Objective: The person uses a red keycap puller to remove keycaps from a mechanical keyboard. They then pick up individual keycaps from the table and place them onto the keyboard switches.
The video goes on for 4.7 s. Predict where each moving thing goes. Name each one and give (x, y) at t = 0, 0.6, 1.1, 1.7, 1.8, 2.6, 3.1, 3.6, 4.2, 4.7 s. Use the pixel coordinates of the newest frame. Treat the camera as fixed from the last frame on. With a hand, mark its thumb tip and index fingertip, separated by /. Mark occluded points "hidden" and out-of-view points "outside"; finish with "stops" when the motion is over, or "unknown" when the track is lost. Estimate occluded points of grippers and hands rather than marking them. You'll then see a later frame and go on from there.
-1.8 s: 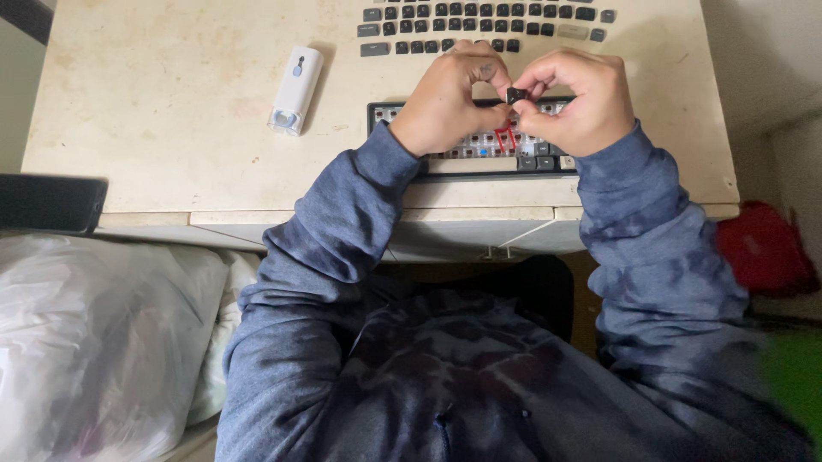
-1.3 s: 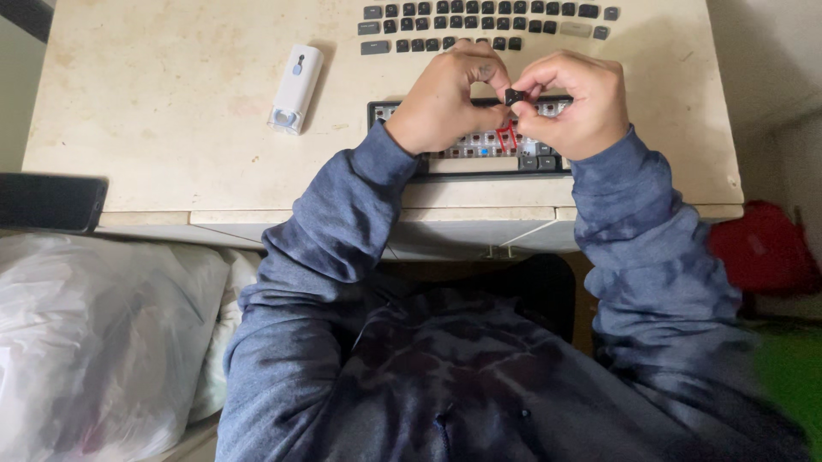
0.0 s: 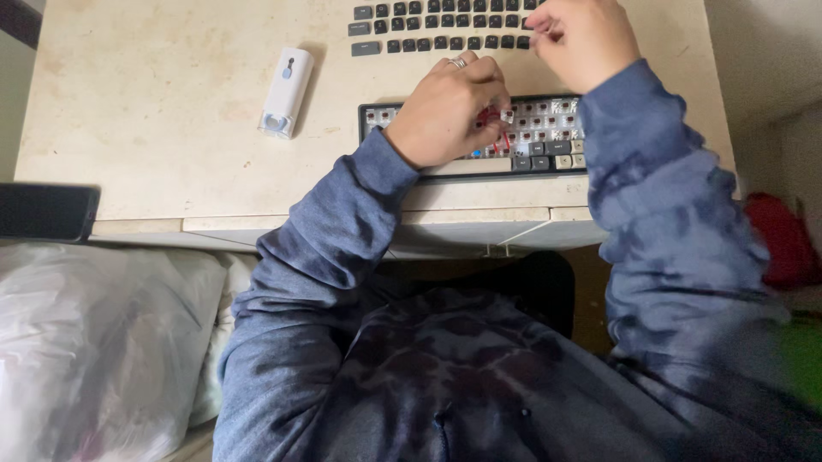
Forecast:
white keyboard switch: (506, 115) (512, 123) (520, 126) (528, 124) (528, 122) (526, 92) (524, 93) (525, 96) (522, 94) (518, 102)
left hand: (498, 128)/(497, 107) (504, 137)/(504, 119) (504, 145)/(518, 116) (514, 139)/(514, 118) (513, 134)/(515, 117) (508, 106)/(509, 87) (509, 106)/(506, 91) (507, 111)/(505, 94) (505, 107)/(509, 90) (512, 111)/(513, 88)
right hand: (533, 37)/(533, 25) (521, 121)/(522, 112) (530, 121)/(529, 115) (541, 113)/(537, 114) (540, 110)/(535, 113) (535, 96)/(541, 84) (532, 98)/(540, 84) (534, 103)/(540, 87) (527, 105)/(536, 86) (523, 108)/(528, 97)

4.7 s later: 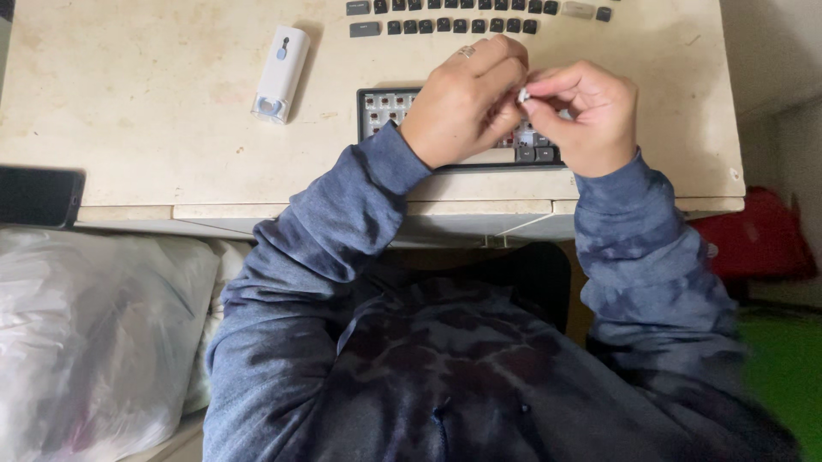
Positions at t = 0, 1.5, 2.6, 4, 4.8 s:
left hand: (518, 104)/(520, 80) (510, 97)/(515, 80) (513, 100)/(513, 86) (515, 115)/(513, 97) (513, 115)/(511, 99)

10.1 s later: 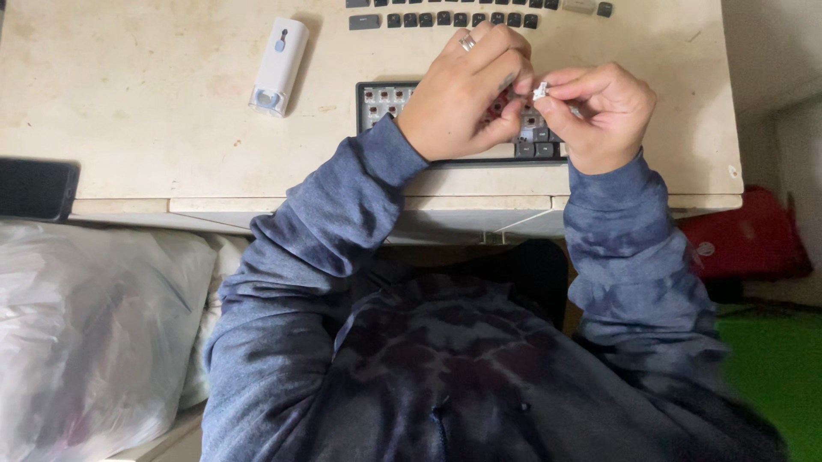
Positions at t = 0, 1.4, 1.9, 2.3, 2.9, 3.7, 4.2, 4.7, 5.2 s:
red keycap puller: (497, 108) hidden (500, 111) (502, 120) (512, 123) stops
white keyboard switch: (541, 91) (530, 92) (549, 99) (540, 107) (529, 136) stops
left hand: (513, 108)/(518, 88) (525, 104)/(515, 89) (513, 118)/(517, 94) (514, 138)/(519, 96) (494, 175)/(521, 67) (493, 173)/(531, 67) stops
right hand: (543, 96)/(561, 94) (532, 97)/(546, 94) (551, 106)/(565, 98) (543, 114)/(548, 105) (537, 141)/(532, 127) (537, 143)/(535, 138) stops

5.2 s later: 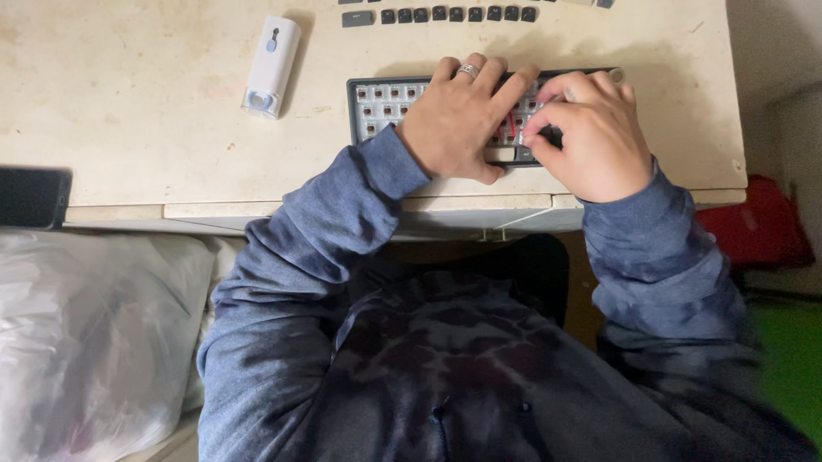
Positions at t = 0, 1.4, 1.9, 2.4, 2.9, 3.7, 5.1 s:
red keycap puller: (509, 123) (471, 123) (466, 107) (457, 98) (493, 84) (509, 98) (518, 99)
white keyboard switch: (521, 139) (503, 133) stops
left hand: (491, 172)/(531, 67) (492, 159)/(500, 77) (456, 95)/(471, 79) (449, 95)/(448, 71) (480, 110)/(475, 95) (504, 115)/(510, 87) (503, 112)/(514, 90)
right hand: (532, 141)/(533, 139) (523, 148)/(517, 121) (509, 126)/(507, 99) (467, 112)/(471, 91) (505, 94)/(501, 70) (517, 113)/(522, 81) (521, 109)/(527, 85)

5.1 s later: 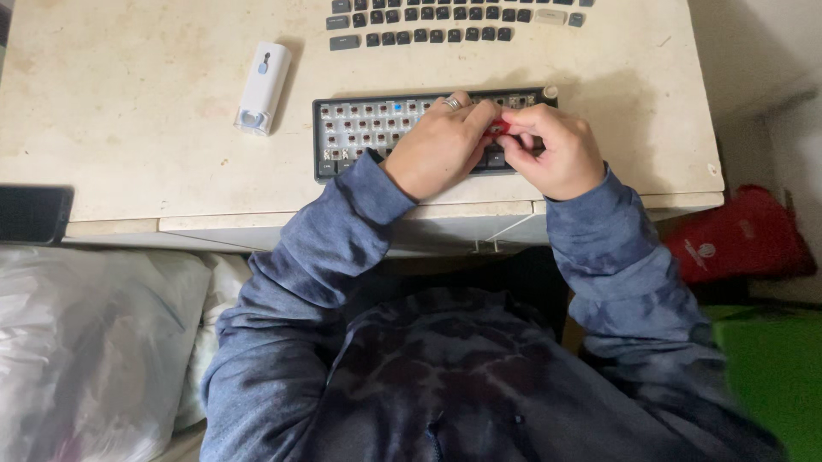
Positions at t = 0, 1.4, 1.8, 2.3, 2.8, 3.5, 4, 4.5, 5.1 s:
red keycap puller: (498, 127) (496, 127) (504, 115) (508, 98) (503, 92) (496, 106) stops
white keyboard switch: hidden hidden hidden hidden (506, 133) (485, 128) (492, 130) (494, 144) (490, 150)
left hand: (485, 139)/(494, 119) (490, 137)/(493, 116) (485, 133)/(500, 90) (481, 139)/(488, 88) (466, 125)/(474, 106) (485, 136)/(489, 97) (486, 174)/(481, 90) (478, 187)/(469, 84) (475, 187)/(477, 87)
right hand: (503, 135)/(507, 113) (504, 135)/(509, 110) (510, 127)/(522, 100) (510, 112)/(525, 83) (519, 100)/(504, 66) (496, 127)/(499, 117) (502, 127)/(506, 122) (501, 139)/(507, 133) (499, 151)/(504, 145)

